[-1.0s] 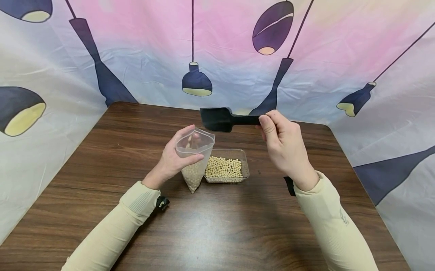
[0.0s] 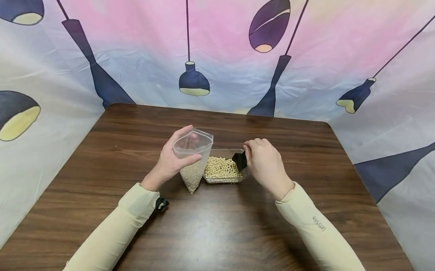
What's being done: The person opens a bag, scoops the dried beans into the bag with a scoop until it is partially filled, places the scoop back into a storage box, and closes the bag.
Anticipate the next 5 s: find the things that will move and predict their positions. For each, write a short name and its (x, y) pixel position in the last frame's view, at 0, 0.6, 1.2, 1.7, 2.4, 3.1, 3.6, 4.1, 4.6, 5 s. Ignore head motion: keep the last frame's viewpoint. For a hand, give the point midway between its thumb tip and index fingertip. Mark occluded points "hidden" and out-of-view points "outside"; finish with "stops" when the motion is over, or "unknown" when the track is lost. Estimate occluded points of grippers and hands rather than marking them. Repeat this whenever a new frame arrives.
black plastic scoop: (241, 160) (241, 165) (227, 168) (228, 168) (237, 155) (234, 126) (228, 123) (227, 120) (226, 120) (241, 108)
right hand: (241, 147) (247, 153) (237, 164) (241, 163) (252, 154) (254, 124) (250, 115) (250, 112) (248, 110) (263, 103)

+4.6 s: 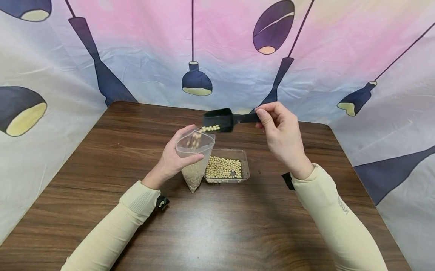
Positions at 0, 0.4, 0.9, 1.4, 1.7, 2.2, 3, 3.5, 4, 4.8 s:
black plastic scoop: (229, 120) (245, 109) (244, 158) (240, 156) (234, 158) (225, 161) (231, 157) (241, 140) (231, 125) (227, 122)
right hand: (252, 111) (267, 104) (246, 145) (247, 145) (243, 148) (237, 155) (244, 153) (255, 138) (250, 120) (248, 115)

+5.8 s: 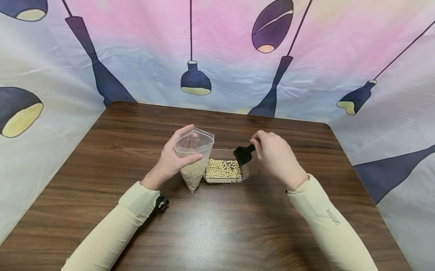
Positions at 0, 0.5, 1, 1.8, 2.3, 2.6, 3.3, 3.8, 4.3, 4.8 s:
black plastic scoop: (245, 154) (242, 164) (227, 168) (227, 163) (239, 150) (240, 136) (231, 123) (229, 118) (231, 115) (234, 112)
right hand: (248, 141) (247, 151) (238, 161) (242, 158) (252, 149) (257, 135) (251, 117) (252, 111) (255, 107) (262, 104)

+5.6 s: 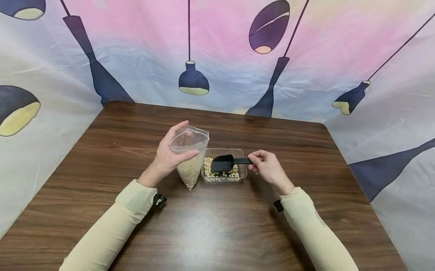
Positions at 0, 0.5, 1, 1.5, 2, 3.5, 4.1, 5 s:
black plastic scoop: (230, 163) (225, 165) (221, 166) stops
left hand: (186, 137) (182, 134) (174, 125) (172, 135) (162, 140) (173, 143) (173, 145) (181, 145)
right hand: (244, 157) (239, 150) (182, 151) (193, 151) (204, 140) (196, 144) (197, 147) (183, 144)

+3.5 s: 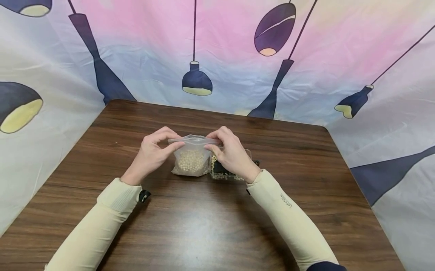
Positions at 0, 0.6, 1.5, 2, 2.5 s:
right hand: (200, 145) (201, 147) (187, 145) (187, 143) (197, 144)

